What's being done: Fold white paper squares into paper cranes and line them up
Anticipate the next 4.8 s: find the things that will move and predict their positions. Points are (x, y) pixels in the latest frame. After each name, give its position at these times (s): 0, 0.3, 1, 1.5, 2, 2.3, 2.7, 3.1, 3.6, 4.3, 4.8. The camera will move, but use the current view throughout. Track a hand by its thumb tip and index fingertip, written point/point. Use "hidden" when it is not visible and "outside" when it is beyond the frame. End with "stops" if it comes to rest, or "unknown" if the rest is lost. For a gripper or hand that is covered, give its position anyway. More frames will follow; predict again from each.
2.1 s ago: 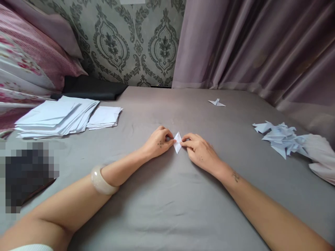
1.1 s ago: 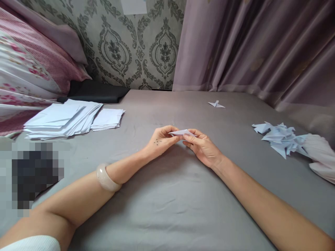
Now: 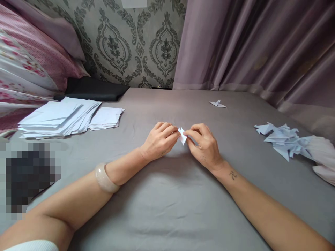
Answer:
white paper crane: (182, 136) (180, 139) (179, 137) (179, 138) (179, 138) (179, 138) (180, 137) (179, 137) (179, 138) (179, 144) (180, 145)
left hand: (177, 136)/(179, 137) (177, 140)/(176, 143) (177, 138)/(174, 142) (178, 140)/(173, 143) (177, 140)/(172, 143) (177, 140)/(172, 142) (175, 143)/(178, 145) (172, 145)/(177, 145) (169, 138)/(175, 138) (172, 143)/(176, 141) (179, 146)/(179, 142)
right hand: (190, 135)/(183, 133) (185, 142)/(181, 144) (183, 139)/(183, 143) (183, 140)/(183, 144) (183, 140)/(183, 146) (183, 140)/(185, 145) (186, 144)/(179, 143) (190, 148)/(183, 147) (190, 143)/(185, 139) (187, 150)/(180, 149) (185, 150)/(180, 150)

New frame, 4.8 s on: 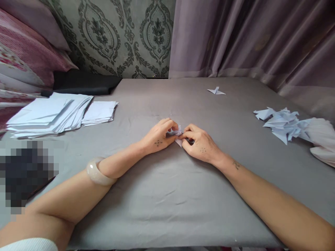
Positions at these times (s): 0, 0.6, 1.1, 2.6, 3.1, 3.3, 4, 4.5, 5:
right hand: (183, 140)/(178, 141) (183, 133)/(180, 135) (183, 134)/(182, 136) (176, 130)/(179, 135) (179, 132)/(179, 135) (178, 134)/(180, 137) (180, 133)/(183, 135) (182, 135)/(184, 136) (182, 134)/(187, 136)

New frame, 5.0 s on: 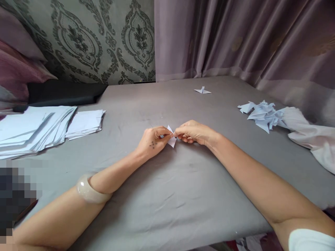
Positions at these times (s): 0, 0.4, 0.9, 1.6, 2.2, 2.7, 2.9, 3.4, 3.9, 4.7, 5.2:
white paper crane: (172, 137) (164, 132) (164, 133) (168, 135) (168, 138) (167, 140) (167, 138) (167, 137) (167, 136) (163, 131) (160, 131)
left hand: (171, 135)/(173, 139) (163, 129)/(164, 131) (154, 128)/(163, 125) (166, 138)/(164, 129) (166, 135)/(168, 135) (167, 134)/(166, 139) (167, 135)/(169, 136) (167, 135)/(171, 136) (168, 135)/(170, 136) (161, 128)/(165, 130) (158, 131)/(157, 130)
right hand: (175, 136)/(179, 137) (175, 132)/(177, 135) (175, 133)/(178, 137) (173, 136)/(172, 136) (173, 136)/(171, 136) (165, 132)/(169, 137) (167, 132)/(170, 136) (168, 135)/(172, 136) (170, 136)/(173, 136) (172, 133)/(175, 135) (165, 137)/(164, 136)

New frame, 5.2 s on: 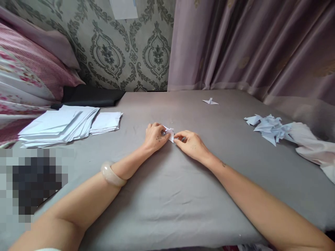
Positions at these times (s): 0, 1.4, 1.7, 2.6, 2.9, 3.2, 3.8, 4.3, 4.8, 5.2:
white paper crane: (170, 134) (193, 105) (194, 100) stops
white paper square: hidden hidden hidden hidden hidden hidden hidden (109, 120) (84, 101) (166, 130)
left hand: (169, 134)/(167, 133) (167, 134)/(171, 131) (168, 134)/(173, 132) (167, 132)/(171, 131) (165, 137)/(169, 137) (94, 117)/(99, 117) (117, 121)/(107, 113) (117, 118)/(109, 114) (90, 99)/(90, 100) (159, 118)/(164, 122)
right hand: (175, 140)/(174, 139) (196, 107)/(195, 108) (197, 101)/(197, 103) (189, 128)/(188, 124) (191, 136)/(188, 132) (190, 135)/(188, 131) (190, 135)/(188, 131) (190, 134)/(188, 131) (191, 135)/(188, 131) (187, 137)/(185, 122)

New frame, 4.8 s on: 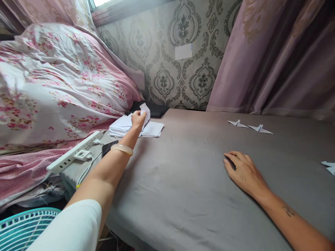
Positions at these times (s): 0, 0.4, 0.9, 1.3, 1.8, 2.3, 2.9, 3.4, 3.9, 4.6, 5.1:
white paper square: (145, 113) (200, 148) (205, 160) (206, 161) (206, 158) (205, 159) (211, 160) (205, 157) (209, 158) stops
left hand: (149, 113)/(148, 113) (196, 136)/(200, 140) (204, 153)/(204, 154) (209, 173)/(202, 167) (199, 159)/(191, 163) (193, 160)/(194, 156) (209, 166)/(205, 164) (202, 153)/(200, 151) (200, 165)/(205, 164) (204, 159)/(200, 161) (209, 165)/(206, 165)
right hand: (227, 160)/(224, 156) (222, 162)/(222, 145) (223, 169)/(213, 167) (216, 170)/(212, 169) (217, 160)/(221, 168) (217, 162)/(222, 166) (219, 160)/(219, 158) (221, 170)/(215, 152) (215, 166)/(211, 169) (215, 162)/(218, 166) (217, 163)/(209, 158)

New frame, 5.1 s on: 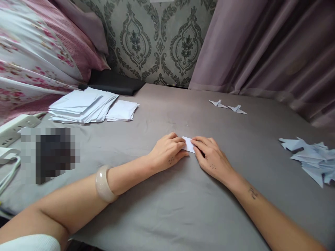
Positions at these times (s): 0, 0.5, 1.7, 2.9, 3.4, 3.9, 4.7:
left hand: (189, 152)/(185, 150) (183, 149)/(180, 150) (178, 146)/(180, 148) (180, 150)/(179, 147) (178, 149)/(180, 151) (182, 151)/(182, 151) (183, 151)/(184, 145)
right hand: (197, 148)/(189, 143) (194, 149)/(189, 146) (194, 147)/(192, 145) (201, 152)/(190, 151) (201, 154)/(195, 148) (202, 156)/(192, 154) (198, 154)/(192, 145)

